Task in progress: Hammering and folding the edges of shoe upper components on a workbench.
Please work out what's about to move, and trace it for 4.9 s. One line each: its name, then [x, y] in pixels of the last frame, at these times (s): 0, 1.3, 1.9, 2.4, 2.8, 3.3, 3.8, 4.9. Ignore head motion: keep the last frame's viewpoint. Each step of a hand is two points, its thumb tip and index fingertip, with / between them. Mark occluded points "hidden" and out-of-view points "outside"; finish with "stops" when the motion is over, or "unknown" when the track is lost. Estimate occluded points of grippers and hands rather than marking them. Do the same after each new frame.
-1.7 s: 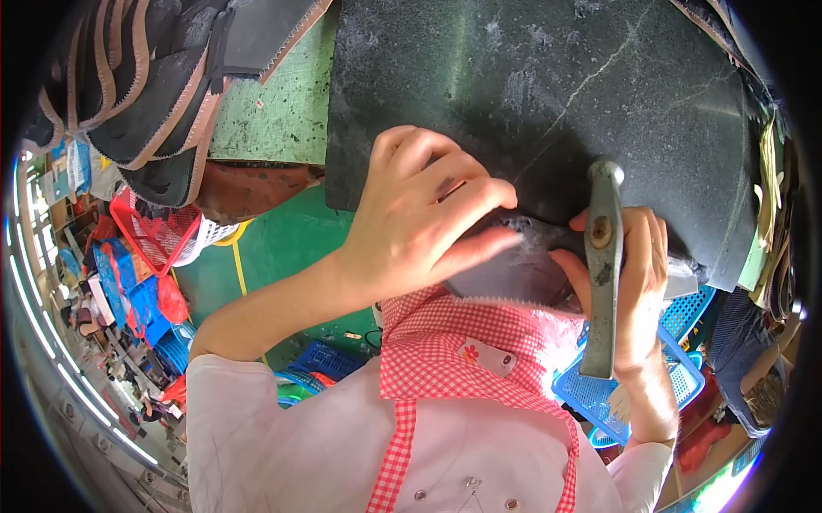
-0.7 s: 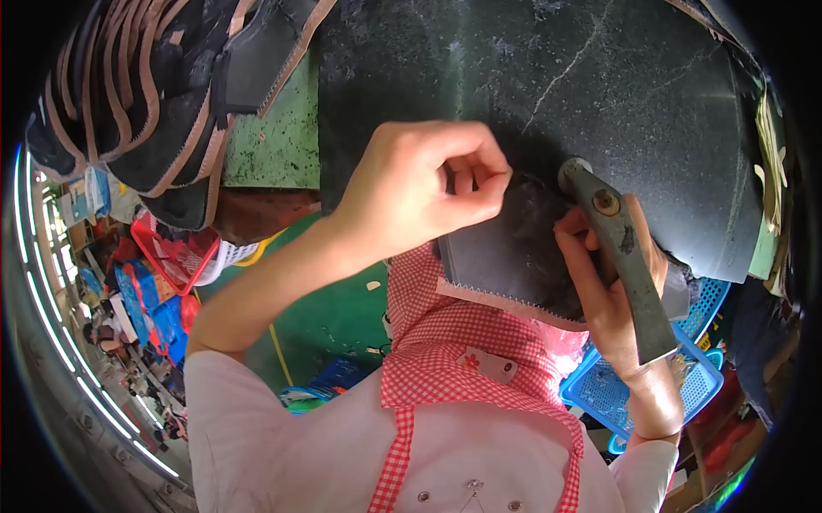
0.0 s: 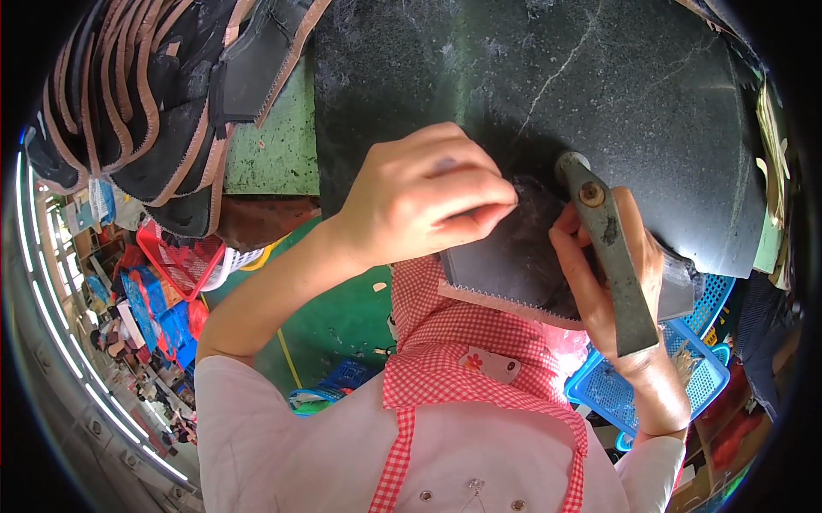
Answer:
metal hammer with wooden handle: [601, 224] [623, 255] [625, 251] [616, 242] [606, 238] [630, 244] [628, 205] [731, 195]
black shoe upper with brown trim: [539, 256] [549, 268] [548, 267] [546, 266] [541, 263] [556, 268] [559, 269] outside
left hand: [496, 202]/[500, 194] [501, 203]/[525, 193] [484, 212]/[518, 194] [505, 204]/[518, 191] [492, 193]/[512, 175] [502, 218]/[518, 203] [498, 214]/[500, 194] [230, 21]/outside
right hand: [552, 238]/[586, 225] [595, 260]/[603, 257] [591, 259]/[601, 257] [598, 247]/[608, 233] [576, 247]/[580, 231] [590, 246]/[595, 224] [586, 226]/[589, 194] unknown

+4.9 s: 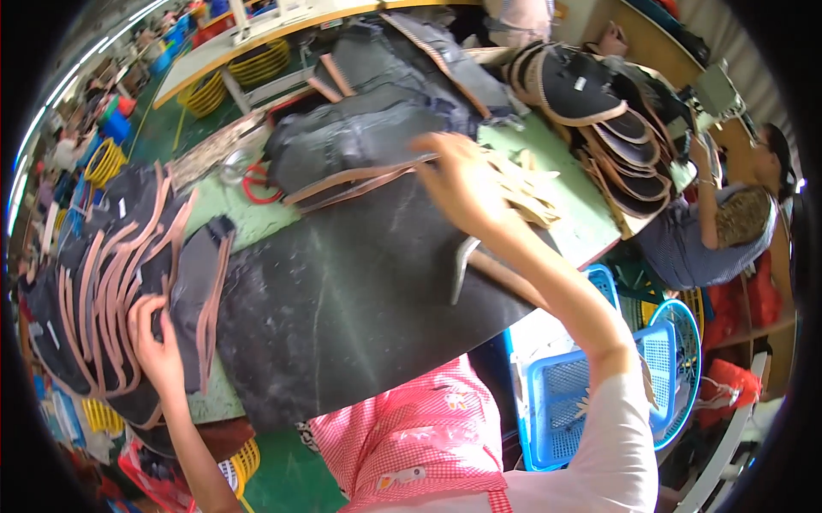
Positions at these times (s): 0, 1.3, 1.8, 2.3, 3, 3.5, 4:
metal hammer with wooden handle: [485, 265] [480, 259] [475, 355] [459, 353] [438, 325] [433, 368] [438, 327]
black shoe upper with brown trim: [353, 147] [336, 366] [364, 402] [347, 404] [351, 413] [351, 419] [360, 423]
left hand: [168, 313]/[162, 299] [297, 344]/[297, 308] [382, 351]/[378, 346] [392, 344]/[390, 334] [386, 353]/[384, 345] [380, 363]/[381, 352] [384, 370]/[383, 362]
right hand: [418, 167]/[418, 150] [487, 287]/[493, 261] [463, 369]/[467, 352] [448, 377]/[458, 361] [437, 352]/[438, 337] [440, 375]/[434, 357] [433, 364]/[434, 347]

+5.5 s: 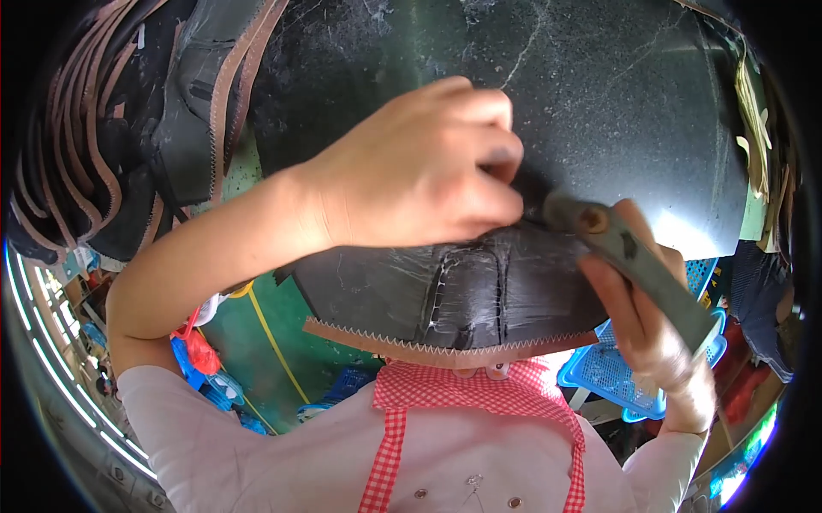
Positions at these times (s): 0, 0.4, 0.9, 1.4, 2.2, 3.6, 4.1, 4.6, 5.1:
metal hammer with wooden handle: [614, 240] [564, 276] [594, 239] [539, 275] [515, 265] [687, 255] [664, 223] [630, 230] [595, 257]
black shoe upper with brown trim: [465, 289] [463, 302] [467, 293] [455, 303] [446, 307] [594, 272] [591, 284] [566, 285] [542, 284]
left hand: [474, 222]/[495, 215] [463, 230]/[491, 213] [465, 238]/[470, 229] [448, 237]/[461, 226] [415, 229]/[423, 213] [563, 213]/[597, 183] [521, 238]/[541, 226] [503, 229]/[522, 211] [488, 224]/[497, 205]
right hand: [569, 287]/[574, 260] [558, 278]/[561, 258] [555, 259]/[563, 236] [535, 284]/[541, 253] [505, 272]/[507, 251] [647, 260]/[645, 228] [613, 258]/[613, 229] [594, 263]/[593, 237] [576, 272]/[576, 223]

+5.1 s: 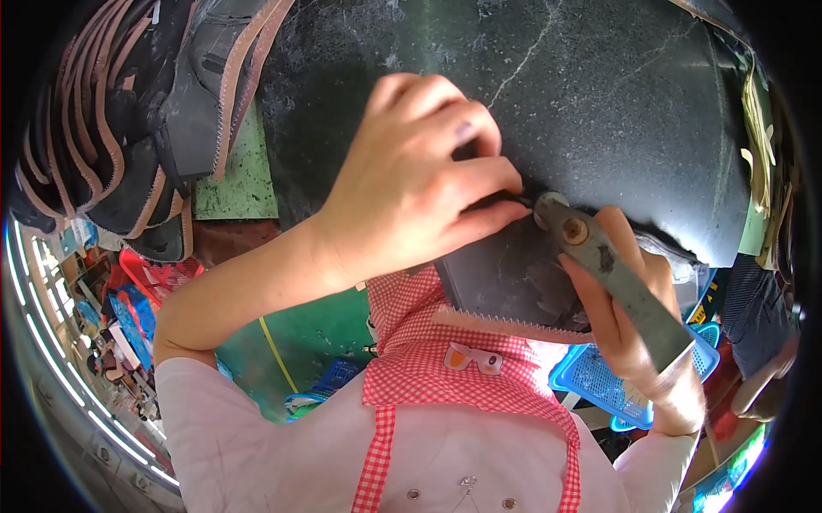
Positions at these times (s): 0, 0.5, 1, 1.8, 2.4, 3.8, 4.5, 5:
metal hammer with wooden handle: [595, 253] [615, 240] [587, 239] [725, 139] [708, 161] [708, 161] [708, 161] [742, 221]
black shoe upper with brown trim: [539, 276] [546, 275] [546, 285] [586, 297] [206, 48] stops
black shoe upper with brown trim: hidden hidden hidden hidden hidden [564, 90] [355, 326] [505, 275]
left hand: [488, 214]/[499, 195] [490, 221]/[494, 210] [490, 233]/[498, 224] [491, 254]/[509, 211] [205, 53]/outside [543, 188]/[586, 187] [425, 267]/[480, 109] [592, 240]/[612, 210]
right hand: [574, 267]/[576, 218] [583, 254]/[588, 241] [579, 239]/[578, 229] [709, 146]/[719, 131] unknown

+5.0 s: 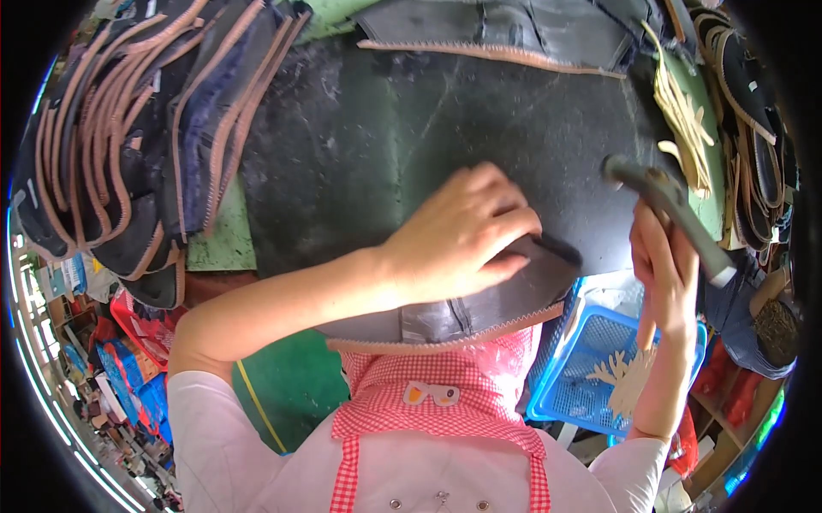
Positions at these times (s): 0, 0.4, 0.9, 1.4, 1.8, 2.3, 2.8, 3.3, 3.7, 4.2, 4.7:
metal hammer with wooden handle: [663, 205] [592, 285] [601, 241] [580, 249] [570, 254] [563, 261] [545, 281] [558, 257] [532, 285] [520, 277] [514, 293]
black shoe upper with brown trim: [443, 305] [435, 308] [437, 312] [434, 314] [437, 320] [435, 330] [434, 328] [436, 339] [430, 331] stops
left hand: [516, 263]/[528, 233] [501, 235]/[509, 220] [493, 240]/[505, 235] [485, 245]/[493, 233] [480, 250]/[489, 239] [482, 261]/[485, 253] [463, 269]/[469, 253] [459, 280]/[471, 274] [442, 279]/[450, 271] [427, 283]/[433, 267] [416, 288]/[430, 276]
right hand: [635, 216]/[630, 203] [568, 306]/[568, 292] [572, 268]/[574, 249] [562, 267]/[557, 227] [554, 273]/[553, 251] [549, 272]/[548, 249] [541, 289]/[547, 277] [535, 277]/[540, 264] [513, 297]/[514, 278] [499, 295]/[497, 278] [491, 298]/[496, 279]

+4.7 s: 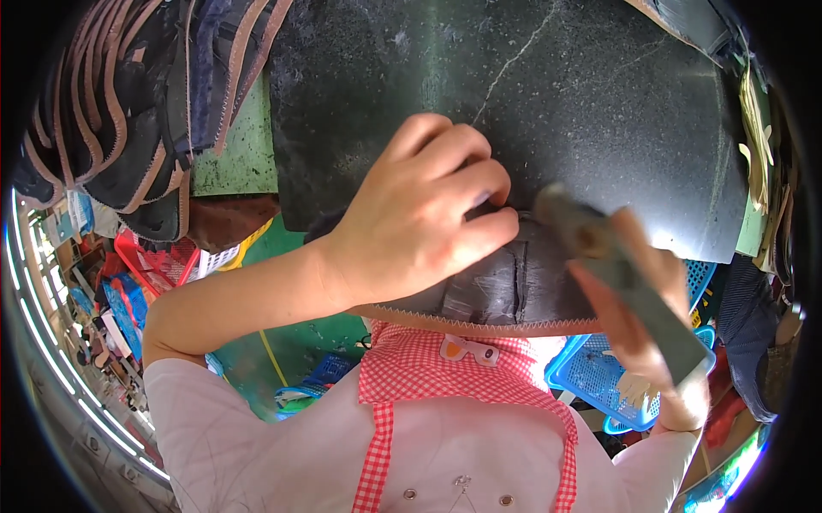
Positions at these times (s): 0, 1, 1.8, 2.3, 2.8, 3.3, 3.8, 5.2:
metal hammer with wooden handle: [608, 263] [648, 261] [636, 229] [588, 253] [618, 231] [571, 242] [543, 260] [512, 257]
black shoe upper with brown trim: [488, 280] [555, 268] [546, 263] [536, 268] [538, 268] [529, 279] [505, 281] [452, 276]
left hand: [479, 233]/[502, 222] [557, 203]/[569, 187] [513, 209]/[531, 193] [504, 210]/[516, 195] [490, 216]/[505, 204] [475, 228]/[490, 218] [453, 226]/[468, 210] [402, 224]/[406, 195]
right hand: [572, 261]/[582, 240] [622, 277]/[633, 267] [608, 251]/[604, 210] [587, 248]/[586, 223] [575, 241]/[578, 224] [568, 245]/[569, 231] [547, 264]/[549, 248] [490, 270]/[494, 254]

